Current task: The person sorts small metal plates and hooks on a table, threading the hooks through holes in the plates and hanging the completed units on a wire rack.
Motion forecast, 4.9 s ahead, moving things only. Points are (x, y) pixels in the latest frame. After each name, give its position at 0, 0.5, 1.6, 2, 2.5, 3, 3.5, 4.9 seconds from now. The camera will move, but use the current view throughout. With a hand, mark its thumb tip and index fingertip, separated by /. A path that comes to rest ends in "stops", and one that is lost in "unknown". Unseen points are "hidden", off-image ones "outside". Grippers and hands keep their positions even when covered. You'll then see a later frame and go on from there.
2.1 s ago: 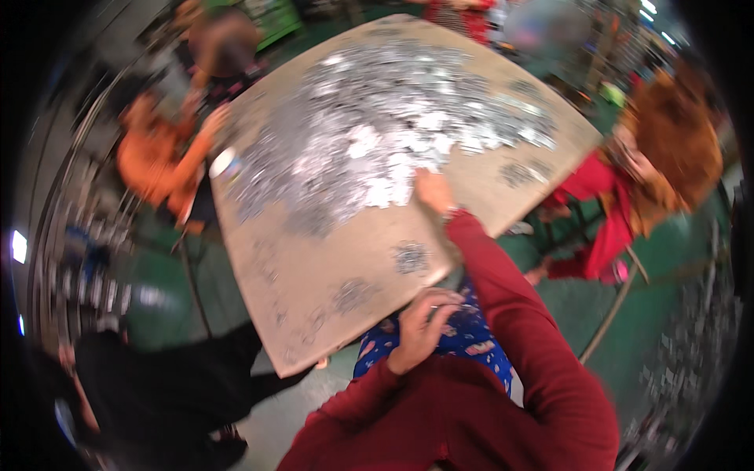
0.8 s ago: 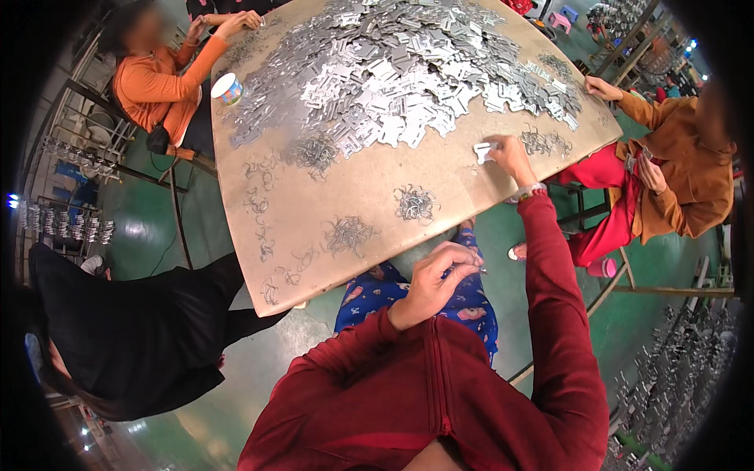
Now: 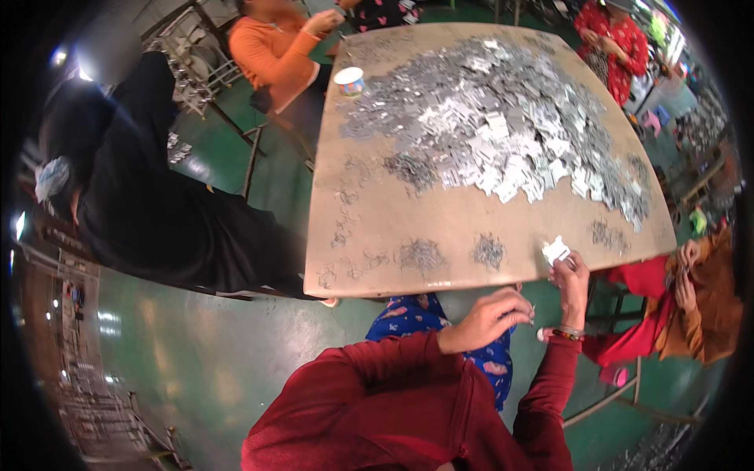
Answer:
chain of metal plates and hooks: (528, 319) (521, 295) (509, 288) (510, 299) (511, 295) (511, 295) (517, 298) (504, 302)
notched metal plate: (555, 250) (535, 267) (519, 284) (520, 293) (517, 290) (514, 292) (522, 296) hidden
left hand: (524, 318)/(526, 314) (517, 297)/(519, 294) (403, 198)/(404, 194) (409, 199)/(412, 195) (517, 276)/(521, 274) (511, 278)/(516, 280) (512, 286)/(516, 286) (497, 296)/(501, 295)
right hand: (558, 262)/(557, 254) (538, 277)/(540, 276) (521, 290)/(529, 286) (525, 301)/(532, 298) (519, 298)/(525, 292) (519, 297)/(525, 292) (523, 306)/(526, 293) (530, 228)/(526, 214)

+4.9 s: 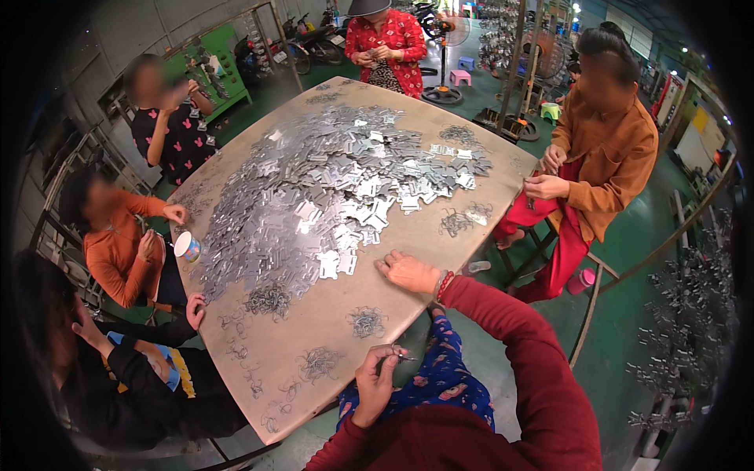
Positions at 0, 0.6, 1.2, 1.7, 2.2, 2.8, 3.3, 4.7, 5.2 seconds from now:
chain of metal plates and hooks: (403, 356) (413, 343) (402, 340) (396, 347) (394, 352) (398, 351) (408, 347) (385, 345) (376, 349)
notched metal plate: hidden (407, 307) (407, 329) (402, 339) (395, 346) (397, 348) hidden hidden hidden
left hand: (393, 356)/(396, 352) (406, 341)/(409, 337) (389, 346)/(384, 337) (289, 307)/(284, 307) (352, 327)/(355, 323) (393, 339)/(393, 336) (404, 353)/(403, 350) (348, 339)/(341, 328) (264, 304)/(263, 305)
right hand: (396, 273)/(386, 265) (409, 312)/(400, 286) (408, 335)/(405, 317) (405, 344)/(403, 328) (402, 341)/(398, 335) (407, 346)/(402, 339) (371, 258)/(372, 253) (400, 332)/(406, 324) (391, 335)/(397, 327)

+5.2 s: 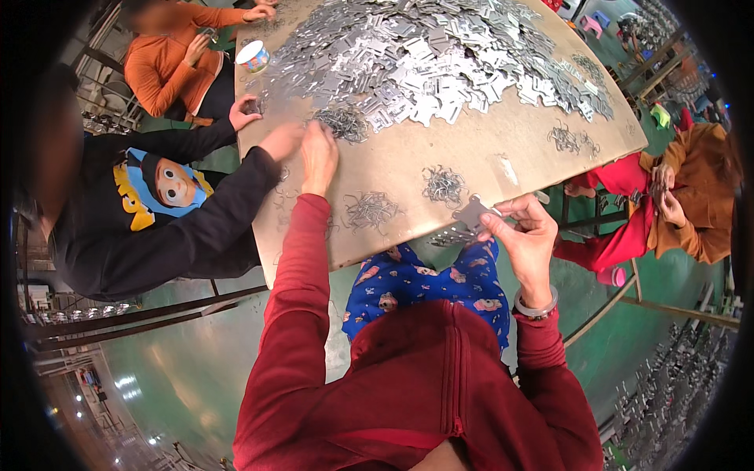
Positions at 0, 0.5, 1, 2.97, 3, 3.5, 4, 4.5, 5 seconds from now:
chain of metal plates and hooks: (463, 225) (475, 229) (486, 235) (471, 221) (472, 219) (469, 232) (484, 220) (491, 245) (473, 255)
notched metal plate: (474, 213) (482, 218) (487, 233) hidden hidden hidden hidden hidden hidden
notched metal plate: hidden hidden hidden (480, 213) (481, 213) (478, 224) (489, 212) (495, 230) hidden
left hand: (332, 130)/(329, 131) (472, 207)/(476, 201) (482, 223)/(484, 220) (434, 201)/(432, 187) (420, 188)/(419, 175) (363, 143)/(360, 140) (457, 197)/(462, 194) (502, 212)/(502, 211) (484, 227)/(485, 226)
right hand: (487, 216)/(498, 211) (492, 223)/(494, 207) (495, 239)/(494, 230) (490, 220)/(495, 206) (490, 221)/(495, 207) (488, 229)/(490, 215) (500, 217)/(501, 205) (496, 236)/(502, 227) (480, 264)/(482, 258)

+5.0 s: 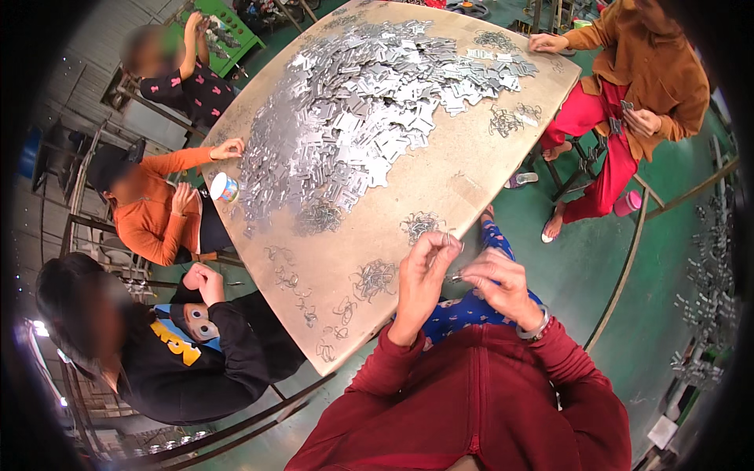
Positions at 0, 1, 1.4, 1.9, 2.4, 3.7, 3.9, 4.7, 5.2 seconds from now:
chain of metal plates and hooks: (457, 273) (471, 248) (487, 245) (477, 258) (467, 235) (522, 190) (549, 182) hidden hidden
notched metal plate: hidden hidden hidden (426, 122) (447, 190) hidden hidden hidden hidden
left hand: (452, 247)/(454, 245) (459, 246)/(464, 243) (478, 249)/(477, 247) (473, 261)/(472, 257) (461, 233)/(460, 230) (518, 203)/(513, 193) (545, 194)/(539, 188) (516, 232)/(521, 227) (498, 219)/(502, 215)
right hand: (469, 276)/(467, 271) (477, 251)/(478, 244) (477, 129)/(464, 135) (424, 137)/(425, 122) (459, 186)/(454, 172) (529, 190)/(526, 171) (539, 188)/(538, 179) unknown

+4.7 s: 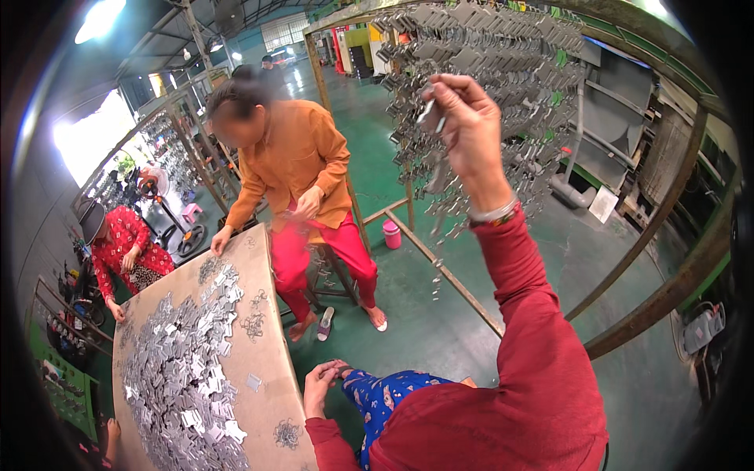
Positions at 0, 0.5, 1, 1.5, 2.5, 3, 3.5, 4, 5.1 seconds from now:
chain of metal plates and hooks: (438, 171) (546, 133) (542, 162) hidden hidden hidden hidden hidden hidden
second chain of metal plates and hooks: hidden hidden hidden hidden hidden (251, 430) (247, 422) (272, 425) (298, 423)
left hand: (334, 369)/(334, 363) (321, 376)/(322, 370) (317, 378)/(318, 371) (325, 376)/(324, 368) outside outside outside (269, 449)/(268, 447) (297, 431)/(296, 429)
right hand: (441, 86)/(436, 80) (554, 25)/(552, 23) outside (545, 33)/(551, 28) (243, 423)/(227, 418) (255, 410)/(244, 410) (264, 421)/(256, 424) (268, 420)/(265, 419) (263, 377)/(254, 369)

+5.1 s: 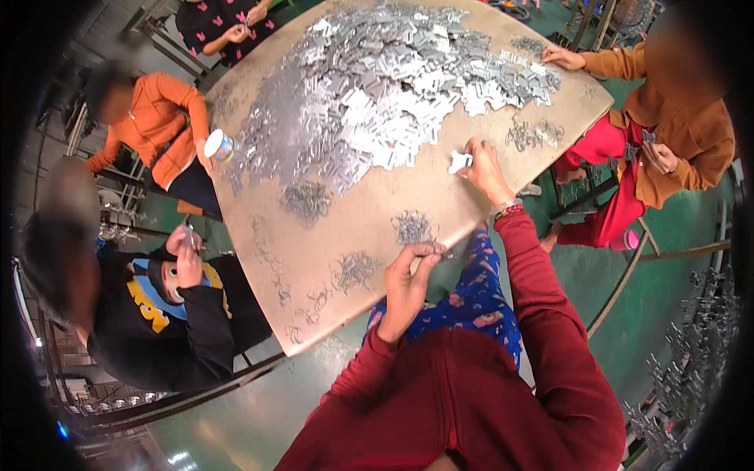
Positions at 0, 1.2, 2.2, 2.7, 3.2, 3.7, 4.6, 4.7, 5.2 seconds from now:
second chain of metal plates and hooks: (443, 252) (451, 246) (455, 264) (454, 263) (465, 274) (452, 276) (462, 263) (462, 259) (454, 244)
notched metal plate: (459, 162) (452, 232) (456, 259) (454, 260) hidden hidden hidden hidden hidden
notched metal plate: hidden hidden hidden hidden hidden hidden (447, 209) (451, 217) (454, 230)
left hand: (432, 255)/(434, 252) (329, 213)/(329, 211) (385, 216)/(389, 213) (448, 242)/(449, 242) (454, 275)/(452, 271) (446, 280)/(443, 278) (459, 264)/(456, 262) (459, 256)/(457, 253) (459, 262)/(453, 253)
right hand: (464, 165)/(470, 153) (465, 227)/(471, 222) (468, 255)/(473, 248) (463, 259)/(467, 254) (460, 192)/(457, 187) (423, 153)/(411, 134) (458, 208)/(453, 197) (464, 216)/(460, 203) (468, 233)/(469, 218)

